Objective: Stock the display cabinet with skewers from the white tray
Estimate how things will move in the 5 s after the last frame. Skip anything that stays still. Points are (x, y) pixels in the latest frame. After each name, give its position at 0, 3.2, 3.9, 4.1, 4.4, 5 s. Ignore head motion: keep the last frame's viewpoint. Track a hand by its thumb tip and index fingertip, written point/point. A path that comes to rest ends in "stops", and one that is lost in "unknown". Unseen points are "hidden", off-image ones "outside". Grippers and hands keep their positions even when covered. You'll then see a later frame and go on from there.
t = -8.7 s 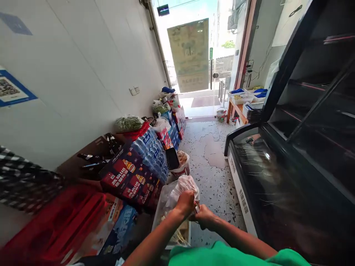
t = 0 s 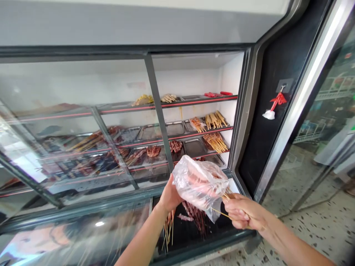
thin translucent plastic bag: (198, 184) hidden (176, 78) (178, 78) stops
bunch of pink sausage skewers: (202, 185) (212, 79) (201, 87) (199, 88) (195, 93) (193, 95)
right hand: (224, 207)/(235, 208) (232, 80)/(236, 80) (201, 90)/(203, 86) (197, 92)/(197, 88) (191, 95)/(192, 91) (198, 97)/(196, 92)

